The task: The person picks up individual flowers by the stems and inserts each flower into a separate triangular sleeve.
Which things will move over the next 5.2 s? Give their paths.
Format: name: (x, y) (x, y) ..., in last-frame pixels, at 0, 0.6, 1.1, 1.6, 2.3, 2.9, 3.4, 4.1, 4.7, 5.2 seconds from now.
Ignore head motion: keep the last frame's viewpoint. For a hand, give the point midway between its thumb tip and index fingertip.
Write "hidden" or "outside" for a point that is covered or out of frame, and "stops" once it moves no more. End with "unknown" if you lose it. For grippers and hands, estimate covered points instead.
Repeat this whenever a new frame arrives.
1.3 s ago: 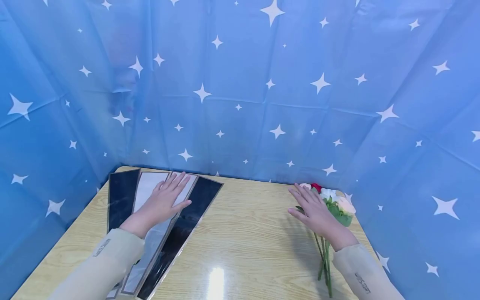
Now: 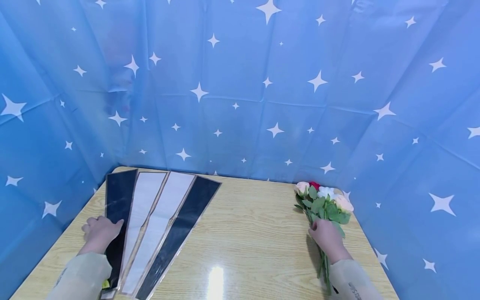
black triangular flower sleeve: (119, 215) (118, 217) (119, 216) (118, 219) (123, 221) (132, 219) (136, 211) (158, 204) (172, 207) (184, 195)
peach rose with leafy stem: (311, 212) (309, 213) (306, 213) (299, 206) (301, 191) (302, 188) (301, 189) (301, 188) (302, 189) (305, 187)
left hand: (115, 223) (116, 225) (114, 220) (111, 214) (115, 204) (129, 189) (136, 182) (158, 170) (172, 172) (186, 177)
right hand: (319, 233) (323, 237) (322, 237) (317, 229) (310, 211) stops

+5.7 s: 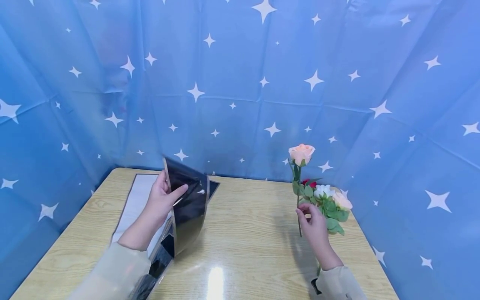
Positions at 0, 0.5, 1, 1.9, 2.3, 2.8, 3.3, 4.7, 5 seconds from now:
black triangular flower sleeve: (189, 206) (193, 205) (203, 212) (216, 217) (218, 218) (219, 219) (219, 220) (220, 224) (221, 224)
peach rose with leafy stem: (299, 187) (297, 185) (294, 178) (272, 159) (287, 149) (293, 143) (307, 133) (288, 131) (284, 134)
left hand: (189, 177) (197, 186) (207, 194) (223, 200) (226, 201) (226, 201) (227, 203) (222, 213) (224, 213)
right hand: (304, 209) (300, 208) (292, 201) (274, 188) (275, 178) (277, 168) (280, 158) (262, 156) (260, 159)

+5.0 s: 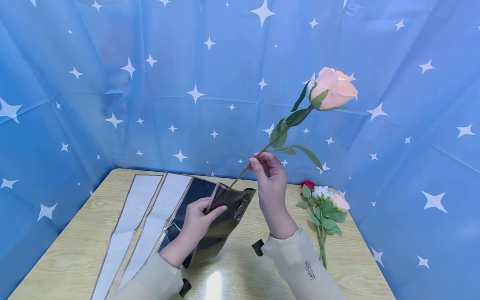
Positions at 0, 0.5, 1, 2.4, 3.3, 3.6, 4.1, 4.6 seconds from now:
peach rose with leafy stem: (282, 134) (273, 140) (263, 147) (247, 153) (248, 150) (248, 151) (246, 156) (247, 155)
left hand: (223, 213) (230, 205) stops
right hand: (258, 159) (254, 166) (249, 172) (244, 174) (247, 169) (248, 169) (245, 174) (247, 169)

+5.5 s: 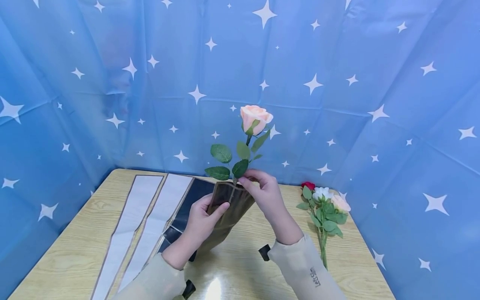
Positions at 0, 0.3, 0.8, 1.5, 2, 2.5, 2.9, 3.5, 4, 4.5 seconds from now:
peach rose with leafy stem: (242, 163) (244, 165) (242, 170) (244, 170) (246, 171) (245, 171) (244, 172) (239, 173) (242, 174) (244, 179)
right hand: (245, 178) (249, 175) (246, 179) (249, 176) (250, 176) (250, 176) (249, 177) (244, 179) (258, 174) (263, 159)

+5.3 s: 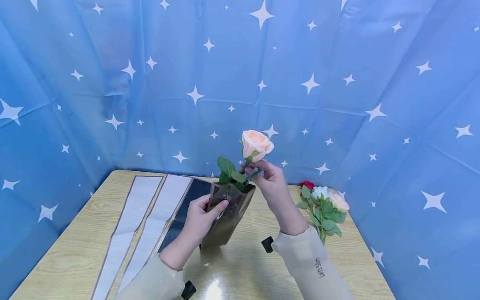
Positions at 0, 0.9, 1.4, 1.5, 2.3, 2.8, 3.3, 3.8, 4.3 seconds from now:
peach rose with leafy stem: (239, 180) (237, 184) (237, 187) (237, 187) (239, 186) (234, 189) (231, 190) (231, 192) (229, 195)
right hand: (251, 169) (248, 168) (247, 170) (247, 171) (252, 167) (243, 174) (242, 176) (244, 176) (238, 180)

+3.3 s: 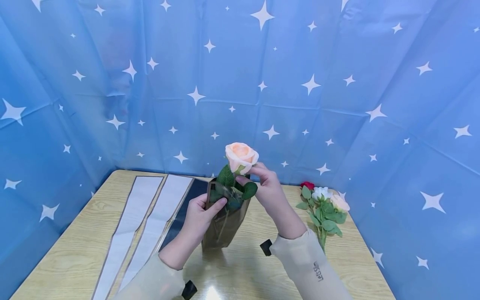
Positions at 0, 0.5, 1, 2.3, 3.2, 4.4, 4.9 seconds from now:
peach rose with leafy stem: (232, 190) (231, 192) (230, 195) (227, 198) (224, 204) (223, 208) (220, 206)
left hand: (232, 200) (232, 200) (233, 200) (230, 198) (227, 193) (228, 187) (221, 182)
right hand: (242, 176) (244, 176) (239, 180) (246, 166) (237, 173) (233, 178) (247, 171)

